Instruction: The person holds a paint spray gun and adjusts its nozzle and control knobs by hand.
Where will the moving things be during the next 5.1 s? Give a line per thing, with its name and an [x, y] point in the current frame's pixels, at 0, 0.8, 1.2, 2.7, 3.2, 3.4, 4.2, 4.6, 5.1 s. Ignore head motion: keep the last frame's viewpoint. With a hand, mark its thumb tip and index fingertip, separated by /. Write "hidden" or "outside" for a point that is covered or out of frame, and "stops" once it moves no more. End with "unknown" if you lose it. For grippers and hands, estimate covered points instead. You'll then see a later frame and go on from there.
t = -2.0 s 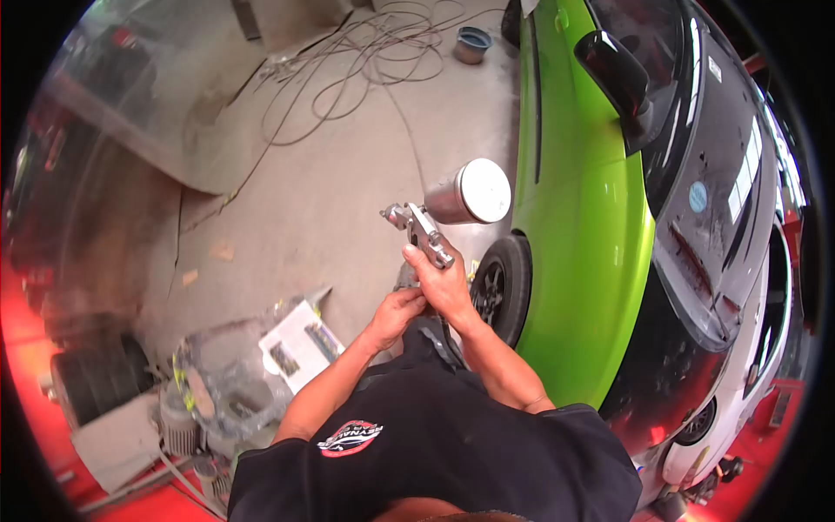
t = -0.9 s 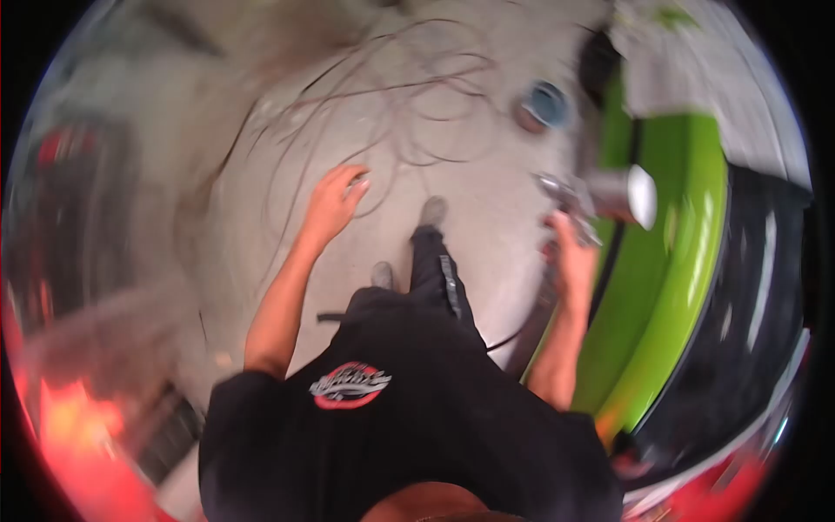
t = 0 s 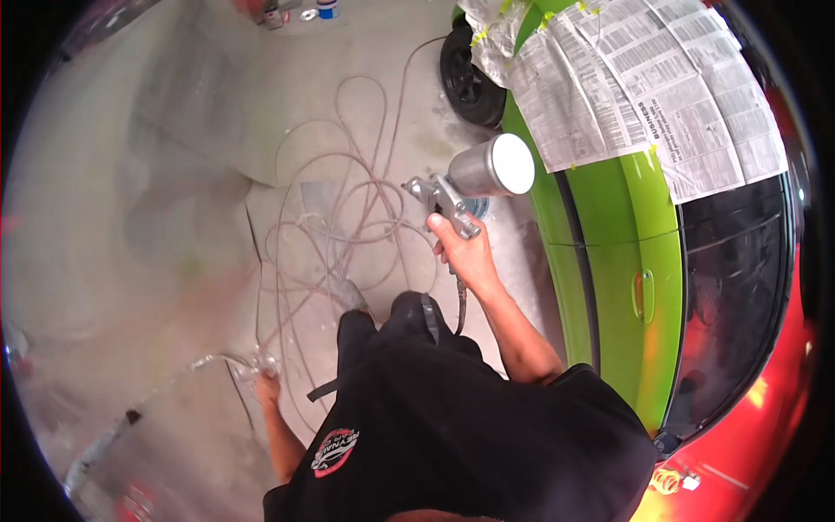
metal paint spray gun with cup: [457, 193] [435, 4] outside outside [456, 13] [462, 13] outside stops
long reddish air hose: [462, 311] outside outside outside outside outside outside stops
left hand: [279, 371]/[271, 368] [409, 47]/[414, 46] outside outside [425, 7]/[426, 15] [431, 7]/[433, 15] outside stops
right hand: [434, 218]/[437, 223] [420, 3]/[424, 12] outside outside outside/[460, 2] outside/[464, 2] outside stops

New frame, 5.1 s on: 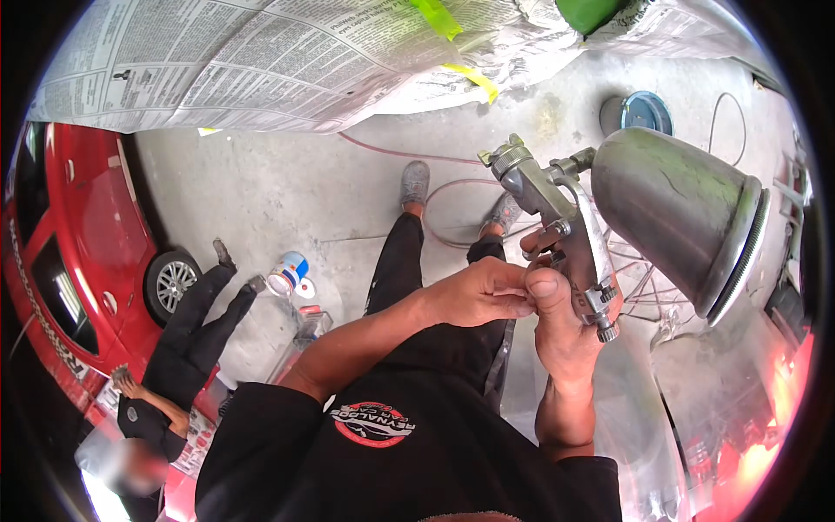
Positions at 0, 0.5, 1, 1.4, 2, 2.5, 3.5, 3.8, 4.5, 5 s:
metal paint spray gun with cup: [571, 215] [575, 213] [585, 214] [581, 219] [602, 237] [704, 248] [716, 217] [728, 211] [721, 207] [722, 203]
long reddish air hose: [502, 359] [503, 355] [497, 353] [491, 346] [544, 348] [587, 351] [584, 347] [587, 347] [592, 353] [583, 352]
left hand: [533, 311]/[552, 299] [525, 305]/[546, 282] [520, 309]/[536, 290] [509, 308]/[537, 276] [514, 300]/[526, 279] [518, 289]/[530, 268] stops
right hand: [523, 275]/[549, 230] [524, 272]/[553, 226] [536, 268]/[560, 232] [532, 277]/[555, 238] [553, 308]/[581, 254] [696, 341]/[666, 240] [703, 290]/[672, 223] [706, 277]/[682, 214] [701, 280]/[680, 213] [688, 262]/[682, 210]

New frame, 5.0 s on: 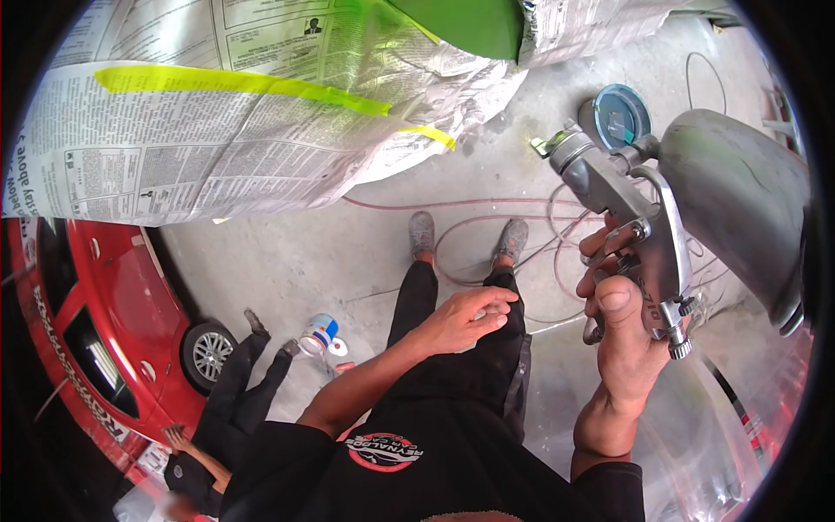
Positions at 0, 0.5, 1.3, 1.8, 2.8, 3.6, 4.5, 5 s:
metal paint spray gun with cup: [642, 211] [651, 209] [633, 221] [665, 218] [668, 231] [672, 234] [701, 240] [663, 297]
long reddish air hose: [521, 372] [520, 372] [518, 374] [520, 378] [523, 381] [525, 386] [527, 402] [522, 411]
right hand: [596, 284]/[611, 227] [609, 270]/[616, 208] [587, 302]/[608, 227] [619, 289]/[629, 220] [632, 306]/[628, 240] [639, 318]/[628, 247] [665, 342]/[651, 239] [623, 421]/[624, 278]

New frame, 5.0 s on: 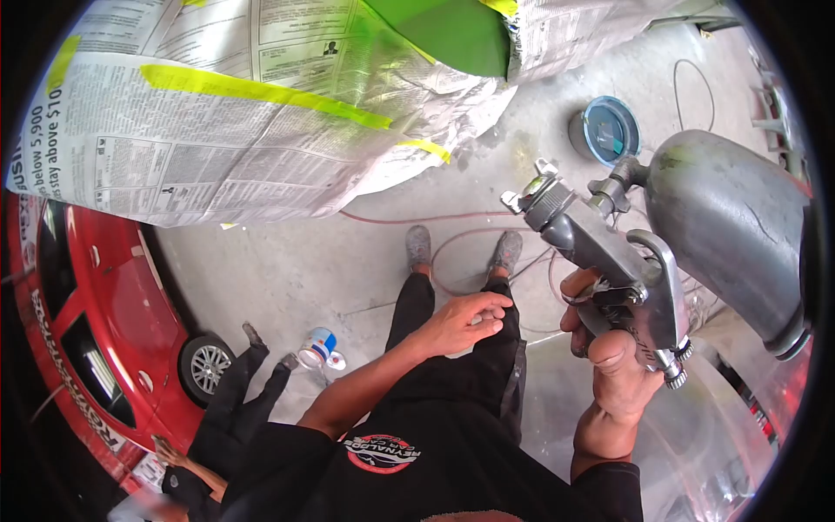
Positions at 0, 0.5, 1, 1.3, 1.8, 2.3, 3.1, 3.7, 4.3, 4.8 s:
metal paint spray gun with cup: [633, 261] [681, 209] [643, 260] [642, 230] [564, 294] [565, 277] [479, 240] [476, 254] [492, 317] [518, 293]
long reddish air hose: [517, 372] [514, 377] [528, 375] [528, 360] [545, 380] [512, 399] [392, 384] [374, 386] [374, 390] [394, 384]
left hand: [499, 325]/[508, 302] [496, 324]/[506, 302] [499, 324]/[507, 303] [497, 322]/[505, 305] [505, 296]/[512, 293] [522, 336]/[530, 334] [418, 351]/[435, 363] [406, 352]/[426, 361] [405, 352]/[427, 359] [412, 345]/[429, 352]
right hand: [606, 362]/[601, 256] [658, 302]/[639, 214] [624, 356]/[613, 247] [621, 302]/[610, 237] [534, 361]/[547, 294] [514, 362]/[534, 293] [404, 311]/[459, 247] [389, 328]/[450, 257] [384, 419]/[458, 281] [457, 327]/[483, 284]

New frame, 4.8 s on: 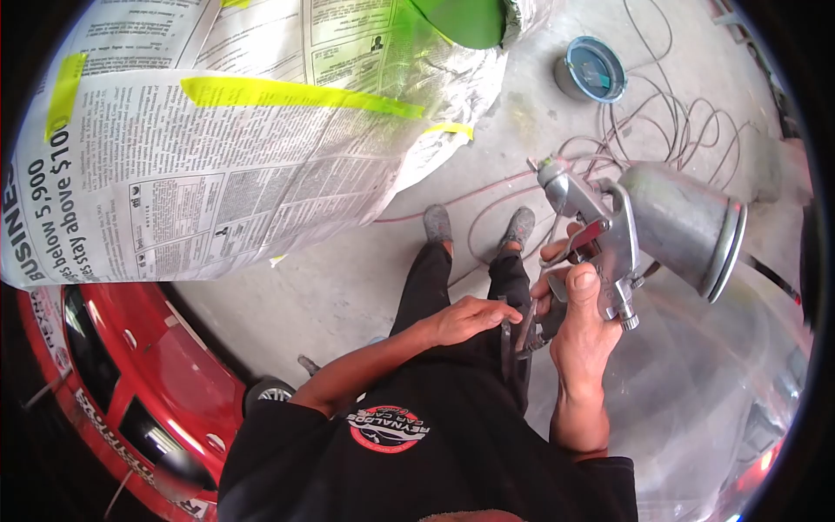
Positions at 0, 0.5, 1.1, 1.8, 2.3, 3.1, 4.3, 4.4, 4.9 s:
metal paint spray gun with cup: [613, 224] [591, 264] [610, 255] [629, 212] [633, 216] [645, 199] [616, 210] [636, 204] [657, 182]
long reddish air hose: [509, 352] [576, 303] [612, 305] [611, 292] [628, 307] [603, 334] [585, 332] [591, 322] [594, 305]
left hand: [503, 316]/[517, 318] [487, 216]/[498, 236] [537, 183]/[543, 176] [609, 246]/[605, 239] [635, 291]/[617, 288] [632, 291]/[620, 284] [595, 297]/[601, 286] [594, 295]/[606, 276] [571, 290]/[588, 263]
right hand: [587, 264]/[573, 229] [577, 316]/[586, 261] [606, 305]/[607, 261] [632, 269]/[626, 217] [637, 274]/[634, 216] [650, 262]/[630, 222] [605, 271]/[600, 225] [619, 266]/[611, 221] [641, 245]/[631, 199]

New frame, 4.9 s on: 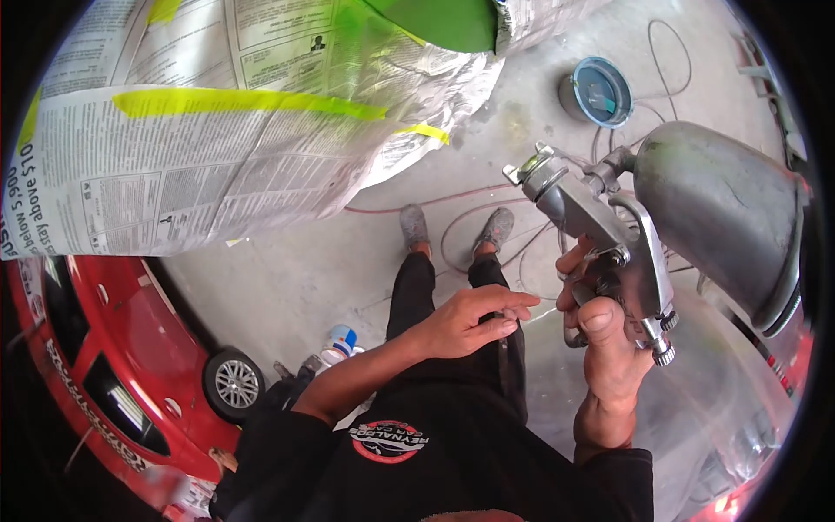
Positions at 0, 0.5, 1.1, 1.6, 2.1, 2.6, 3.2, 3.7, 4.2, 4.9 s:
metal paint spray gun with cup: [620, 235] [562, 228] [542, 225] [519, 256] [554, 256] [561, 275] [574, 303] [651, 253] [642, 238] [639, 201]
long reddish air hose: [506, 363] [482, 371] [469, 372] [468, 373] [478, 375] [515, 361] [570, 359] [597, 245] [585, 281] [593, 260]
left hand: [513, 324]/[536, 299] [513, 326]/[533, 299] [508, 330]/[524, 301] [510, 332]/[516, 308] [509, 332]/[523, 307] [498, 307]/[511, 296] [420, 309]/[408, 316] [471, 281]/[470, 278] [402, 288]/[403, 282] [409, 291]/[409, 286]
right hand: [575, 311]/[585, 247] [511, 307]/[538, 258] [491, 307]/[520, 253] [475, 341]/[504, 276] [502, 339]/[528, 281] [528, 355]/[544, 290] [560, 354]/[567, 312] [642, 342]/[624, 270] [620, 325]/[614, 252] [619, 270]/[619, 214]

